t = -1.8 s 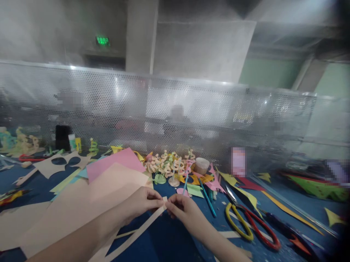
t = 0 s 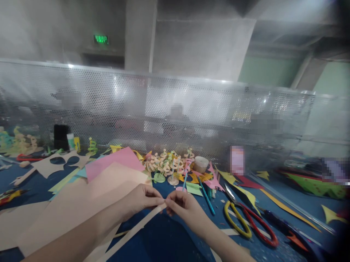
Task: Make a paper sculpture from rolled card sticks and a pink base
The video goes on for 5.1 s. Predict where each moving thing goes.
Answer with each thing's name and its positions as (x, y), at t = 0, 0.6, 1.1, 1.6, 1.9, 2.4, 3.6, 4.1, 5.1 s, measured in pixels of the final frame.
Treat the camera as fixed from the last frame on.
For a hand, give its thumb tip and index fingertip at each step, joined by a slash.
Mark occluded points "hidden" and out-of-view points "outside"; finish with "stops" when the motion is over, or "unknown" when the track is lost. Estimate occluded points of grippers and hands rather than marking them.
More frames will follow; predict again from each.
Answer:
pale peach paper strip: (140, 226) (146, 230) (150, 226) (165, 227) (169, 223) (175, 219) (182, 212) (177, 187) (169, 192)
left hand: (166, 201)/(165, 206) (165, 205)/(164, 206) (165, 195)/(163, 198) (167, 195)/(165, 197) (168, 196)/(167, 198) (168, 201)/(169, 201) (166, 202)/(167, 206) (165, 206)/(165, 209) (162, 208)/(163, 210)
right hand: (165, 198)/(167, 206) (164, 201)/(168, 198) (167, 203)/(163, 203) (168, 201)/(166, 203) (167, 197)/(170, 199) (167, 194)/(168, 193) (166, 194)/(170, 205) (165, 198)/(165, 202) (163, 203)/(162, 206)

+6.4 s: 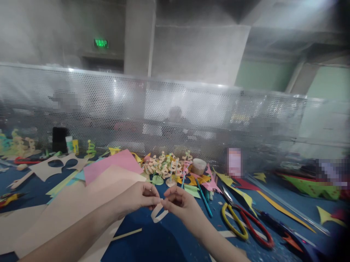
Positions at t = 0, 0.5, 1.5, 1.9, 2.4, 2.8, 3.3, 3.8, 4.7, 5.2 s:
pale peach paper strip: (155, 218) (155, 218) (145, 217) (180, 193) (169, 190) (176, 182) (171, 185) (163, 192) (160, 217) (159, 216)
left hand: (164, 200)/(160, 202) (163, 202)/(161, 203) (165, 203)/(165, 200) (165, 207)/(163, 203) (167, 207)/(166, 211) (166, 210)/(166, 213) (164, 209)/(165, 212) (163, 210)/(165, 211) (166, 203)/(163, 207) (163, 198)/(161, 202)
right hand: (161, 202)/(165, 198) (162, 200)/(165, 198) (164, 196)/(166, 194) (162, 198)/(165, 207) (163, 199)/(166, 206) (164, 202)/(166, 209) (164, 204)/(170, 207) (166, 207)/(162, 208) (165, 202)/(167, 200) (166, 208)/(162, 207)

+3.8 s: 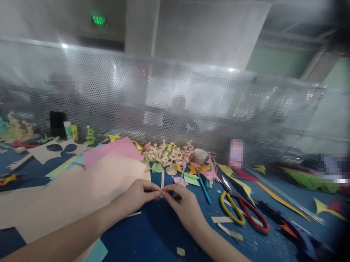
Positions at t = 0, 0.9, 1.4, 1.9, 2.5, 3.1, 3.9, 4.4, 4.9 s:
pale peach paper strip: (163, 178) (159, 202) (158, 201) (153, 211) (164, 172) (165, 175) (163, 177) (163, 191) (158, 197)
left hand: (162, 196)/(164, 197) (165, 189)/(162, 193) (163, 184)/(161, 188) (165, 188)/(161, 189) (163, 190)/(163, 192) (166, 196)/(163, 193) (164, 193)/(166, 199) (162, 188)/(162, 192) (162, 186)/(160, 189)
right hand: (165, 193)/(161, 193) (164, 188)/(166, 186) (166, 194)/(161, 193) (164, 191)/(164, 194) (164, 188)/(166, 191) (162, 188)/(165, 193) (166, 190)/(163, 190) (165, 186)/(165, 192) (166, 185)/(167, 182)

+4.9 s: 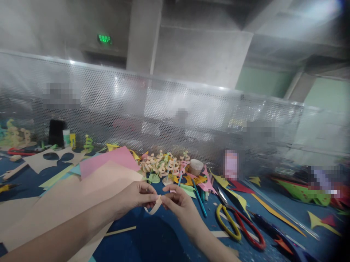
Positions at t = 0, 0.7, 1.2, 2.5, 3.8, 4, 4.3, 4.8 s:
pale peach paper strip: (155, 208) (154, 208) (160, 183) (160, 199) (157, 192) (159, 192) (158, 191) (163, 191)
left hand: (159, 197)/(157, 200) (160, 195)/(158, 197) (162, 195)/(163, 198) (159, 202)/(162, 209) (161, 196)/(159, 199) (161, 197)/(161, 198) (161, 202)/(159, 201) (163, 204)/(163, 202)
right hand: (162, 196)/(164, 192) (161, 206)/(156, 202) (162, 195)/(165, 196) (163, 199)/(161, 201) (162, 199)/(162, 200) (162, 197)/(164, 194) (161, 198)/(163, 193) (164, 195)/(169, 197)

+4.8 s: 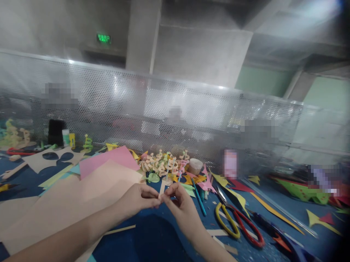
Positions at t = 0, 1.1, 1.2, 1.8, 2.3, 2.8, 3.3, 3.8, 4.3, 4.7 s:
pale peach paper strip: (162, 190) (158, 205) (158, 201) (160, 192) (160, 190) (162, 191) stops
left hand: (162, 203)/(162, 201) (160, 198)/(159, 200) (159, 196)/(157, 197) (161, 192)/(160, 191) (162, 191)/(163, 187) (163, 192)/(163, 189) (164, 195)/(165, 192) (164, 194)/(165, 191) stops
right hand: (163, 193)/(168, 196) (160, 196)/(161, 196) (162, 194)/(161, 192) (163, 195)/(163, 196) (163, 194)/(164, 196) (164, 192)/(168, 197) (163, 191)/(170, 198) (163, 192)/(168, 198) (163, 191)/(165, 190) (163, 190)/(161, 198)

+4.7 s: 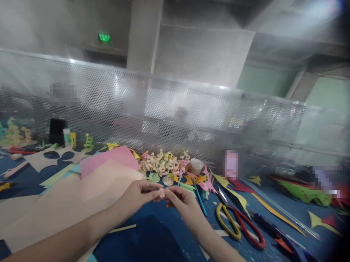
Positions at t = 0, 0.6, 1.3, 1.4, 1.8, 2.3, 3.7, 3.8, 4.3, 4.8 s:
pale peach paper strip: (162, 193) (162, 192) (162, 198) (161, 200) (159, 202) (159, 206) (160, 210) (160, 210) (160, 215) (159, 204)
left hand: (162, 193)/(164, 189) (163, 193)/(164, 191) (164, 200)/(164, 200) (163, 200)/(163, 202) (160, 209)/(160, 205) (160, 212)/(160, 207) (163, 215)/(161, 211) (162, 216)/(161, 212) (164, 219)/(162, 215) (162, 210)/(160, 207)
right hand: (164, 190)/(162, 198) (163, 192)/(162, 197) (163, 199)/(165, 204) (162, 200)/(163, 205) (164, 202)/(164, 203) (164, 208)/(163, 208) (167, 213)/(164, 215) (167, 213)/(164, 216) (168, 218)/(164, 221) (167, 211)/(164, 213)

